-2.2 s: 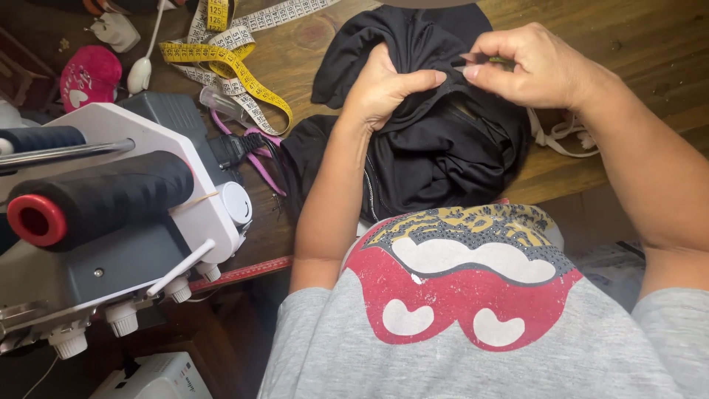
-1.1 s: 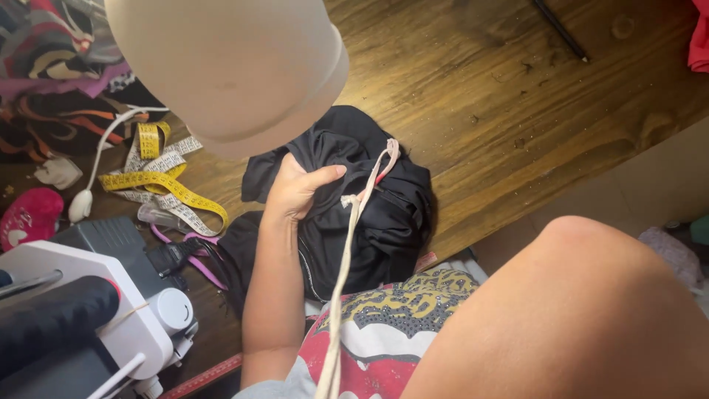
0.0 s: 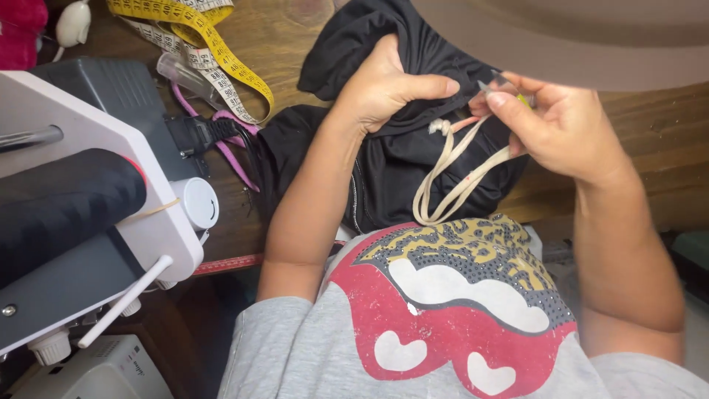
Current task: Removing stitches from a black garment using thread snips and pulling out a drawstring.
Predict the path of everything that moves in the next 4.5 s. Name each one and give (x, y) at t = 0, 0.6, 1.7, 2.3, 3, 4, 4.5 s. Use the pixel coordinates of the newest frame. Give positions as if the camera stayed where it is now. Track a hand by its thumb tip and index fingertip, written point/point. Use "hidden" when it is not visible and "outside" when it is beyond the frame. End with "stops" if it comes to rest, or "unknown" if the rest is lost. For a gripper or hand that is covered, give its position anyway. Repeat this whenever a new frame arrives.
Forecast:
black garment: (404, 127) (396, 134) (399, 126) (397, 128) (398, 123) (408, 123) (417, 121)
thread snips: (507, 93) (496, 91) (503, 64) (506, 104) (535, 94) (557, 89) (537, 137)
left hand: (454, 85)/(411, 42) (451, 83)/(422, 42) (449, 75)/(425, 46) (464, 78)/(452, 70) (469, 68)/(470, 44) (469, 69)/(473, 49) (470, 60)/(471, 55)
right hand: (492, 97)/(485, 96) (478, 95)/(476, 92) (458, 63)/(465, 70) (469, 80)/(474, 90) (501, 79)/(510, 54) (529, 63)/(530, 68) (495, 113)/(494, 137)

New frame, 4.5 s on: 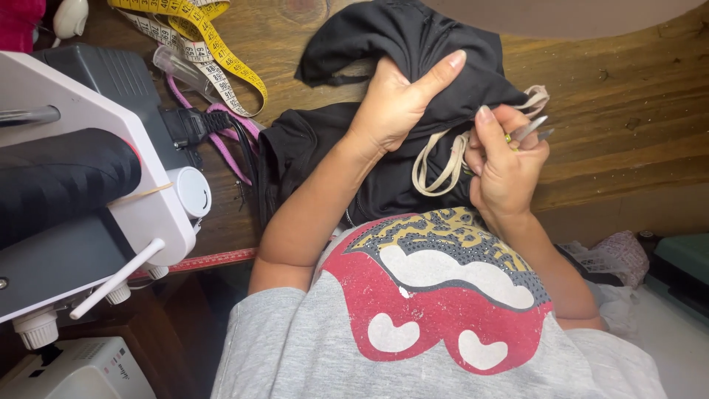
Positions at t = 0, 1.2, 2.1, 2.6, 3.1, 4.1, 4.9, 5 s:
black garment: (410, 116) (420, 121) (402, 131) (400, 134) stops
thread snips: (523, 133) (521, 132) (484, 105) (485, 110) (482, 110) (481, 111) (516, 106) (515, 104)
left hand: (461, 57)/(461, 53) (451, 48)/(456, 69) (439, 48)/(428, 64) (455, 103)/(445, 62) (454, 104)/(443, 61) (455, 107)/(445, 62) stops
right hand: (484, 110)/(483, 133) (486, 117)/(489, 126) (480, 107)/(487, 106) (484, 111)/(481, 109) (483, 112)/(482, 108) (480, 114)/(485, 117) (486, 110)/(490, 116) (480, 116)/(489, 104)

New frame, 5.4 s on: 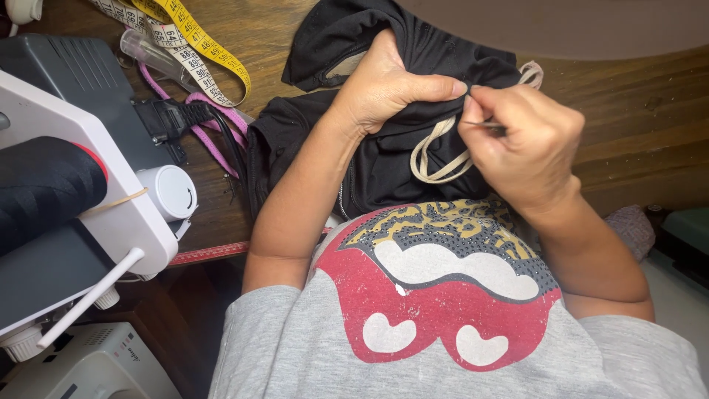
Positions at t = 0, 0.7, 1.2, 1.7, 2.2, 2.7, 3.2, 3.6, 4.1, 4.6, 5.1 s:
black garment: (393, 122) (399, 120) (402, 119) (400, 117) (404, 118) (413, 119) stops
thread snips: (494, 125) (518, 116) (518, 117) (519, 130) (698, 87) (509, 141) (546, 115) (558, 102) (505, 125) (500, 117) (498, 117)
cream drawstring cord: (441, 155) (446, 157) (445, 156) (446, 154) (540, 122) (558, 90) (522, 89) (502, 109) (538, 93) stops
left hand: (464, 89)/(456, 39) (466, 97)/(461, 49) (469, 96)/(473, 55) (452, 76)/(431, 77) (471, 61)/(471, 38) (479, 61)/(476, 25) (488, 98)/(490, 66) (481, 75)/(471, 50) (485, 69)/(479, 48) (489, 74)/(481, 51) (488, 76)/(481, 50)
right hand: (475, 98)/(473, 99) (490, 97)/(485, 95) (487, 93)/(483, 96) (503, 103)/(499, 101) (670, 79)/(675, 87) (475, 94)/(480, 91) (516, 91)/(516, 98) (530, 74)/(526, 85) (490, 133)/(507, 96) (497, 127)/(504, 98) (497, 125)/(503, 101)

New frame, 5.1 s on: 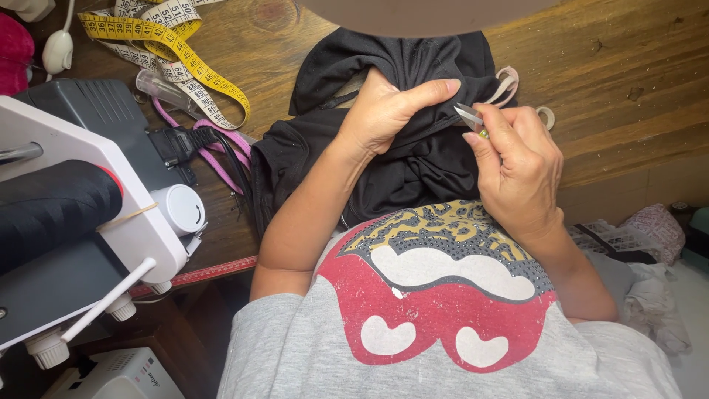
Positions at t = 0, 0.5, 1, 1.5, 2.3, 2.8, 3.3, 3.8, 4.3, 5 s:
thread snips: (474, 122) (671, 94) (520, 110) (505, 115) (486, 93) (488, 93) (493, 57) (498, 74) (496, 82) (493, 93)
cream drawstring cord: (510, 95) (529, 118) (480, 116) (471, 119) (464, 120) (466, 121) (495, 122) (481, 124) (525, 105) hidden
left hand: (457, 85)/(449, 64) (452, 73)/(445, 47) (448, 72)/(444, 47) (447, 71)/(441, 47) (450, 84)/(443, 62) (450, 89)/(444, 69) (451, 94)/(441, 47) (453, 97)/(450, 56) (453, 96)/(443, 54) (457, 98)/(451, 58)
right hand: (474, 130)/(477, 107) (658, 66)/(677, 60) (521, 79)/(511, 90) (481, 115)/(491, 97) (475, 89)/(491, 94) (477, 93)/(493, 94) (451, 65)/(469, 80) (444, 78)/(445, 71) outside (469, 59)/(469, 61)

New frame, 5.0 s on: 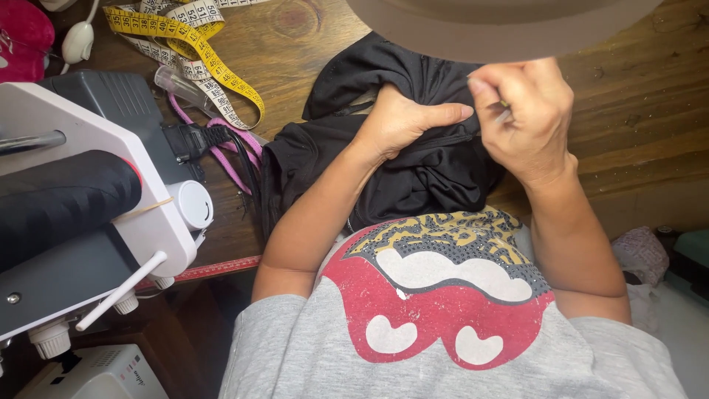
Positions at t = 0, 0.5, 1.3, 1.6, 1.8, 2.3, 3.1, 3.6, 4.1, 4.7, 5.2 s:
black garment: (404, 146) (405, 146) (407, 137) (405, 137) (405, 141) (404, 144) (406, 141) (406, 141) (411, 141) (415, 137) (415, 135)
thread snips: (504, 109) (504, 109) (532, 98) (527, 107) (506, 112) (511, 112) (523, 124) (532, 132) (559, 116) (556, 105) (543, 97)
cream drawstring cord: hidden hidden (488, 128) (488, 130) (499, 131) (520, 133) (548, 136) (529, 129) (506, 122) (508, 138) (506, 134)
left hand: (469, 111)/(465, 73) (468, 110)/(463, 72) (455, 76)/(453, 66) (457, 90)/(450, 64) (459, 91)/(454, 68) (464, 104)/(458, 86) (461, 89)/(462, 75) (477, 94)/(461, 98) (467, 90)/(473, 80) (470, 104)/(484, 92) (463, 85)/(471, 69)
right hand: (483, 75)/(483, 77) (470, 81)/(472, 82) (489, 76)/(488, 81) (485, 82)/(488, 80) (478, 86)/(483, 91) (476, 87)/(479, 92) (655, 69)/(660, 71) (488, 105)/(489, 105) (519, 92)/(516, 82) (509, 82)/(508, 98) (504, 79)/(506, 94)

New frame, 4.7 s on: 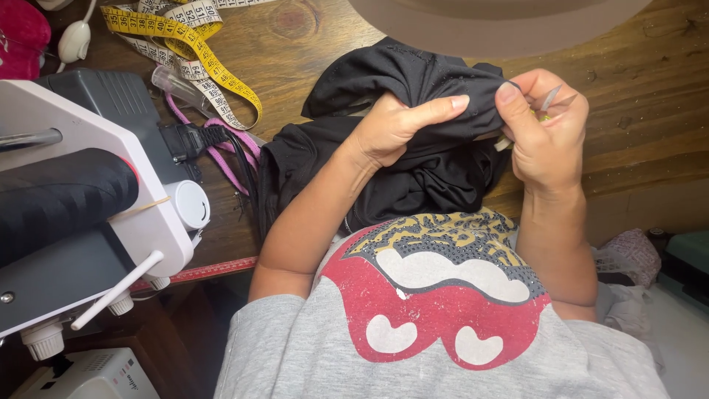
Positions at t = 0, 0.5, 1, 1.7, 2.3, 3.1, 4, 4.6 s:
black garment: (410, 139) (411, 136) (408, 139) (404, 144) (399, 138) (398, 136) (397, 129) (416, 125)
thread snips: (548, 107) (536, 100) (540, 108) (520, 116) (544, 130) (556, 117) (582, 173) (522, 162)
cream drawstring cord: (502, 140) (500, 136) (498, 138) (490, 152) (503, 113) (513, 149) (508, 142) (516, 119)
left hand: (464, 106)/(478, 94) (457, 87)/(465, 72) (467, 98)/(456, 60) (473, 105)/(463, 79) (484, 115)/(480, 99) (488, 122)/(487, 111) (482, 120)/(479, 109) (406, 153)/(385, 98)
right hand: (502, 85)/(501, 100) (497, 82)/(499, 97) (502, 84)/(505, 93) (481, 114)/(490, 105) (506, 108)/(504, 109) (512, 123)/(508, 124) (569, 168)/(556, 167) (478, 166)/(481, 169)

